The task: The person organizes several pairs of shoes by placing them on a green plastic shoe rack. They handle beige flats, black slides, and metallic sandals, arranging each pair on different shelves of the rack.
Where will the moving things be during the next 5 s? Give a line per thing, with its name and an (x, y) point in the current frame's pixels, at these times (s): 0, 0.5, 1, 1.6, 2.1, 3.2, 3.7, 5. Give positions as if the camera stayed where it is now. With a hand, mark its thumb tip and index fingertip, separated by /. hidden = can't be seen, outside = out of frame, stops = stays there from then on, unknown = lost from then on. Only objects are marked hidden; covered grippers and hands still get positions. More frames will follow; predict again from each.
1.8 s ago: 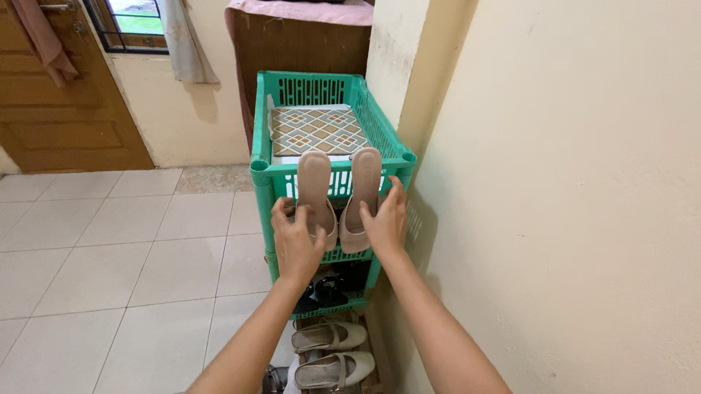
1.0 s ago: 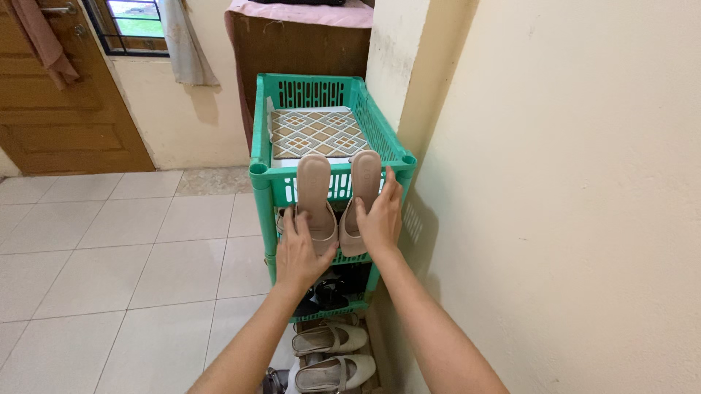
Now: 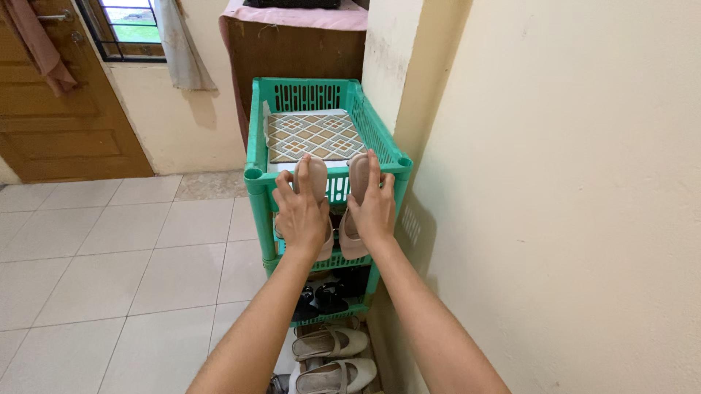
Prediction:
left hand: (325, 205)/(305, 157) (316, 203)/(308, 154) (319, 204)/(310, 153) (323, 203)/(306, 153) (324, 205)/(302, 155) (293, 254)/(293, 245) (300, 253)/(302, 247) (309, 213)/(285, 186)
right hand: (350, 198)/(373, 150) (351, 200)/(373, 178) (326, 257)/(321, 253) (341, 261)/(336, 247) (376, 193)/(385, 175) (353, 221)/(356, 212) (309, 183)/(296, 165) (356, 206)/(385, 171)

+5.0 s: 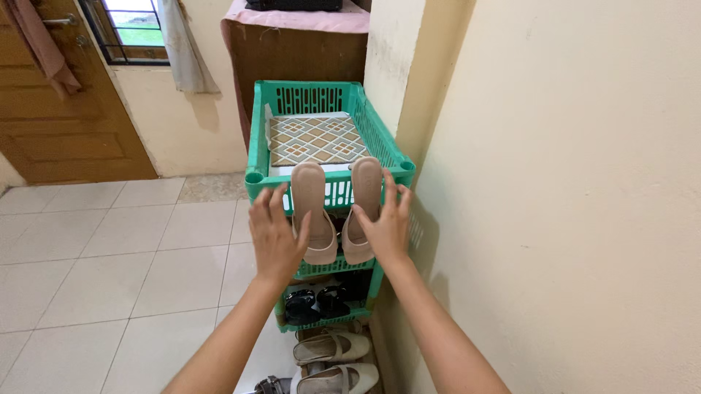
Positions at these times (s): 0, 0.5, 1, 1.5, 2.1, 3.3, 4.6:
left hand: (308, 214)/(283, 186) (325, 187)/(308, 147) (325, 189)/(309, 144) (327, 205)/(290, 161) (325, 249)/(296, 203) outside outside
right hand: (357, 206)/(388, 170) (350, 187)/(375, 146) (346, 190)/(378, 145) (361, 196)/(403, 161) (342, 249)/(373, 196) outside outside

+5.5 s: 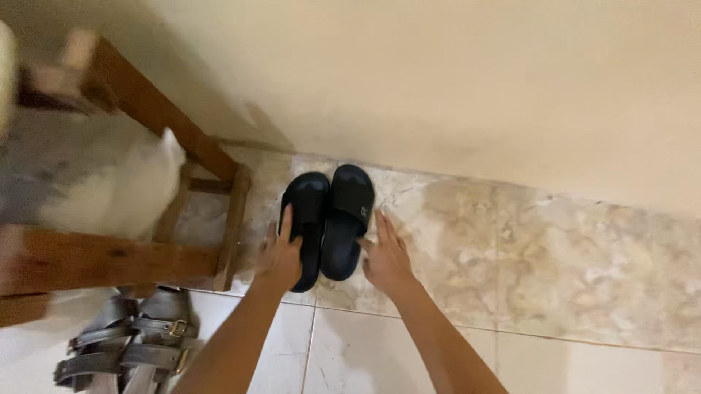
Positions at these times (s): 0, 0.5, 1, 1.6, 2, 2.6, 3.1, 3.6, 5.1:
black slide sandal: (303, 230) (278, 290) (273, 334) (269, 314) (227, 342) hidden hidden hidden hidden
black slide sandal: (347, 221) (322, 294) (296, 348) stops
left hand: (295, 261)/(297, 239) (271, 324)/(271, 298) (267, 331)/(280, 293) (257, 340)/(276, 271) outside/(189, 264) unknown
right hand: (369, 264)/(359, 239) (320, 329)/(324, 298) (341, 329)/(340, 314) (372, 326)/(368, 310) unknown

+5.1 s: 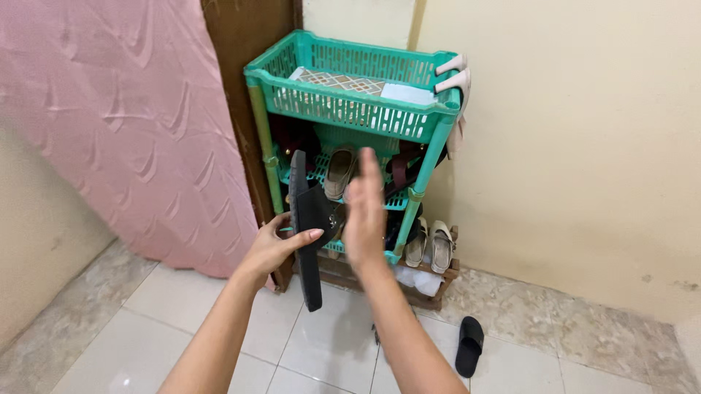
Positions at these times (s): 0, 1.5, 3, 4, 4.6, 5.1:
black slide sandal: (309, 228) (302, 141) (347, 27) (348, 42) (349, 43) (344, 41)
left hand: (317, 235)/(294, 216) (265, 151)/(260, 79) (326, 33)/outside (339, 47)/(347, 9) (357, 44)/(363, 12) (344, 37)/(357, 9)
right hand: (353, 185)/(353, 163) (282, 156)/(309, 101) (347, 40)/outside (350, 44)/(361, 3) (368, 56)/(379, 22) (384, 59)/(397, 29)

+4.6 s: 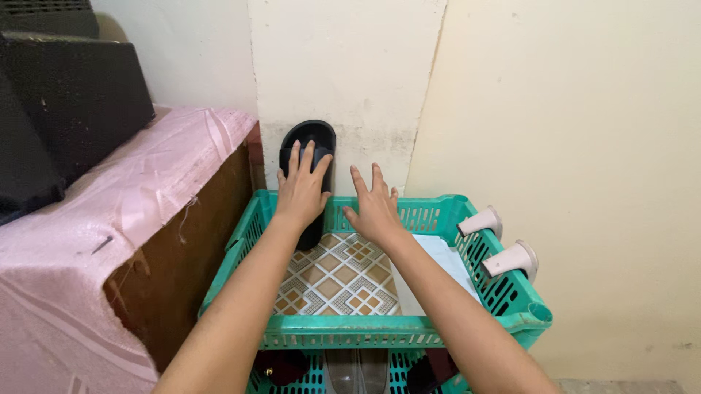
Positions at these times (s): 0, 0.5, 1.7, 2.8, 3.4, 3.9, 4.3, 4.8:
black slide sandal: (306, 182) (298, 180) (296, 180) (294, 212) (294, 212) (294, 212) hidden hidden
left hand: (325, 196)/(328, 156) (303, 191)/(320, 153) (321, 221)/(321, 200) outside outside outside outside outside
right hand: (345, 211)/(353, 166) (369, 214)/(379, 171) (378, 226)/(387, 182) outside outside outside outside outside

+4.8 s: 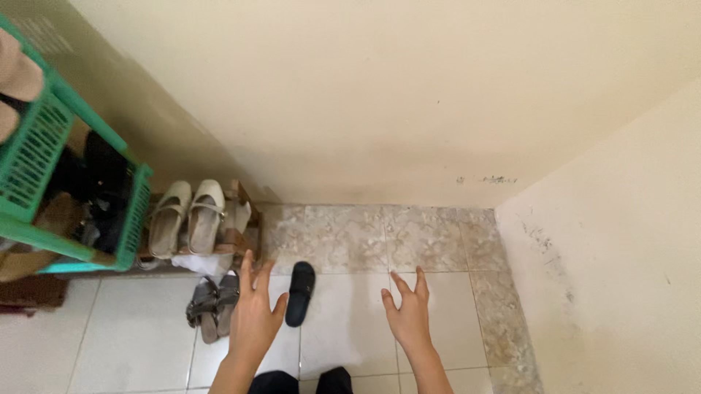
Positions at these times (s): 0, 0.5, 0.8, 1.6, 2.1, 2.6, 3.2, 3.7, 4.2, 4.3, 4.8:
black slide sandal: (299, 293) (299, 293) (299, 293) (317, 276) (342, 228) (348, 218) (344, 186) (351, 177) (340, 191) (352, 198) (369, 214)
left hand: (286, 294)/(271, 256) (294, 316)/(287, 283) (292, 297)/(288, 280) (313, 280)/(316, 256) (343, 242)/(340, 204) (355, 232)/(329, 168) (348, 182)/(336, 171) (373, 194)/(324, 148) (362, 207)/(313, 162) (376, 219)/(327, 167) (391, 236)/(348, 176)
right hand: (383, 292)/(393, 272) (381, 291)/(393, 261) (373, 293)/(384, 268) (354, 293)/(360, 279) (351, 244)/(361, 211) (362, 230)/(376, 182) (394, 185)/(416, 146) (433, 199)/(421, 177) (419, 194)/(399, 189) (424, 178)/(399, 168) (458, 161)/(407, 147)

